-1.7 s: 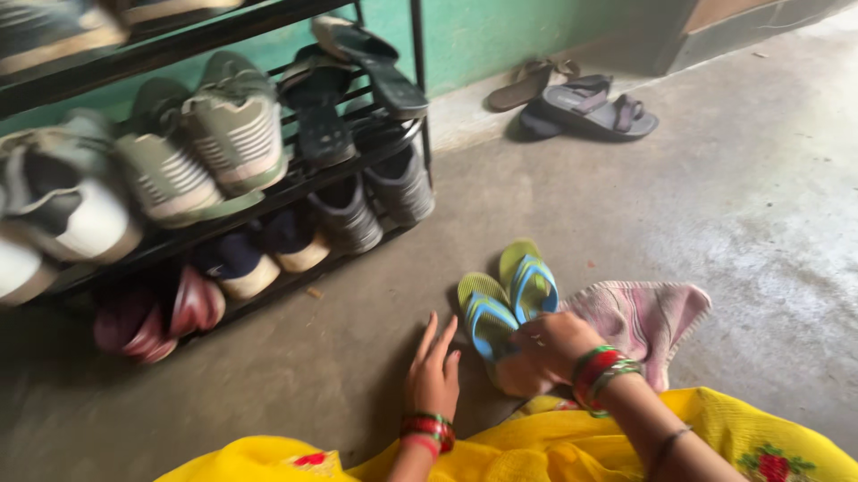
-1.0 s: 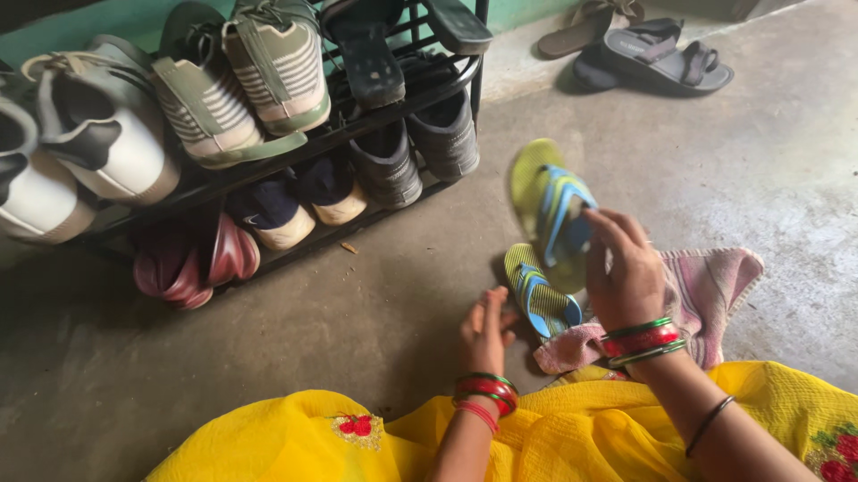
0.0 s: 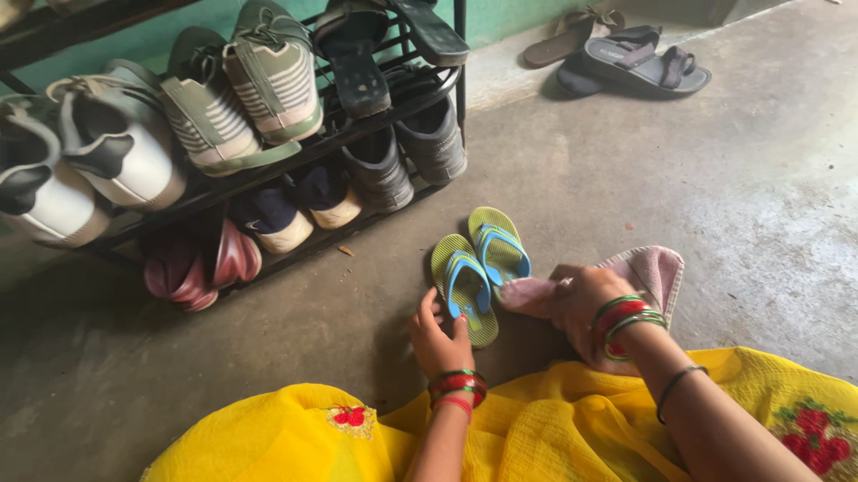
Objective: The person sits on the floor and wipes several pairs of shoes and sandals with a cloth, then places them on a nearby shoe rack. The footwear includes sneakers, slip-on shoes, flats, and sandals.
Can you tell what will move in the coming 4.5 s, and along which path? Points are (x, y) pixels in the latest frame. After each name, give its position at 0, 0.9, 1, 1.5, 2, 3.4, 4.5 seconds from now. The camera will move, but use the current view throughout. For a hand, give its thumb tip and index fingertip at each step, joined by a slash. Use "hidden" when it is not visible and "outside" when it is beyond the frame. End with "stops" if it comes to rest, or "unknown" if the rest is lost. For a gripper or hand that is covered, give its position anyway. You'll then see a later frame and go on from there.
green flip-flop with blue straps: (464, 288) (439, 269) (437, 264) (452, 263) (457, 291) (459, 280) (466, 279)
green flip-flop with blue straps: (499, 248) (486, 234) (489, 237) (510, 269) (519, 301) (505, 303) (565, 240)
pink striped cloth: (630, 288) (612, 270) (597, 262) (619, 270) (632, 287) (533, 238) (608, 269)
left hand: (461, 316)/(437, 289) (499, 297)/(477, 268) (498, 294)/(475, 269) (493, 301)/(481, 279) (502, 342)/(492, 312) (499, 327)/(493, 308) (498, 326)/(481, 300)
right hand: (553, 305)/(555, 283) (542, 251)/(542, 225) (549, 226)/(556, 206) (548, 288)/(550, 246) (560, 304)/(530, 257) (535, 278)/(511, 258) (548, 265)/(537, 240)

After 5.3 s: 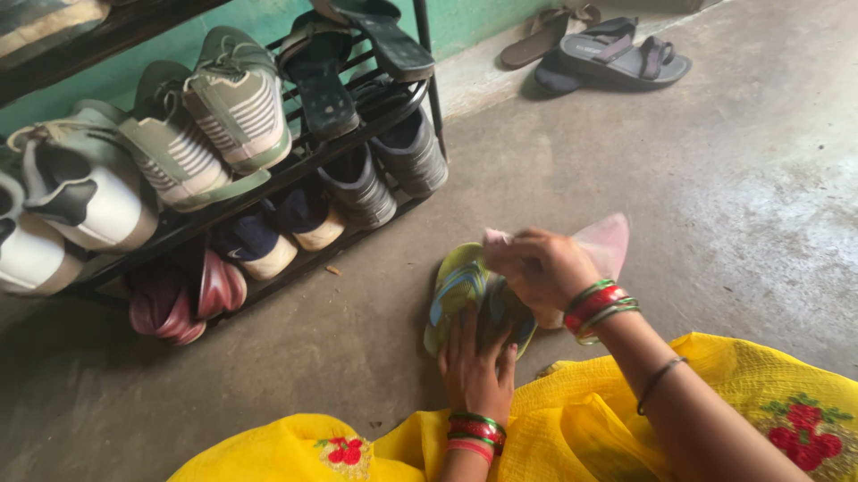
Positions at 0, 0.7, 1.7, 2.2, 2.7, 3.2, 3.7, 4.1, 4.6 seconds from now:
green flip-flop with blue straps: (454, 295) (452, 299) (468, 282) (458, 258) (396, 116) (331, 72) (322, 70) (318, 58) (318, 58)
green flip-flop with blue straps: (509, 309) (503, 317) (518, 274) (508, 243) (488, 116) (398, 58) (389, 46) (366, 30) (366, 30)
pink striped cloth: (583, 254) (558, 260) (646, 205) stops
left hand: (514, 348)/(510, 323) (513, 354)/(508, 321) (473, 323)/(470, 316) (466, 315)/(465, 301) (410, 193)/(407, 167) (338, 111)/(343, 106) (341, 106)/(350, 129) (350, 181)/(317, 129) (258, 252)/(171, 208)
right hand: (515, 276)/(496, 259) (531, 305)/(506, 282) (528, 277)/(534, 286) (517, 269)/(511, 261) (511, 148)/(515, 128) (408, 68)/(412, 49) (411, 78)/(424, 49) (364, 162)/(333, 81) (285, 233)/(219, 181)

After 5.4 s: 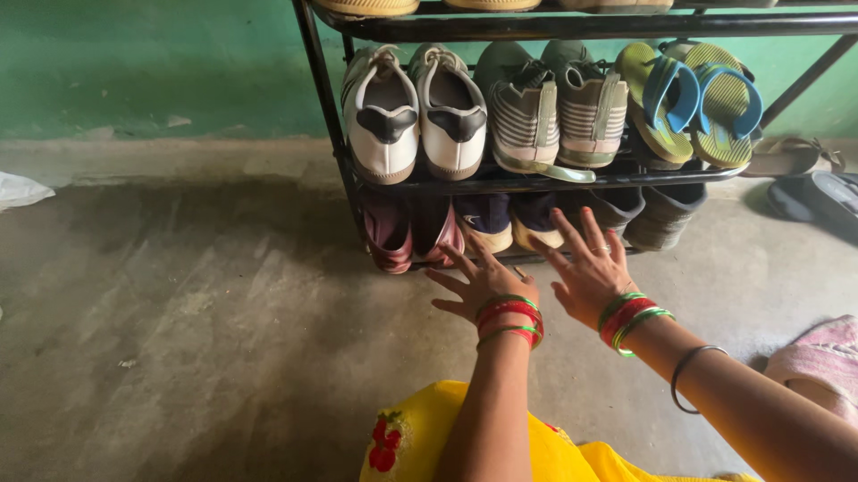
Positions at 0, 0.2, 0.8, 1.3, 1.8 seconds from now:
left hand: (526, 280)/(464, 230) (552, 299)/(520, 241) (619, 316)/(642, 252) (629, 288)/(668, 244) outside
right hand: (559, 289)/(530, 239) (573, 294)/(549, 243) (624, 288)/(616, 226) (684, 263)/(697, 173) outside

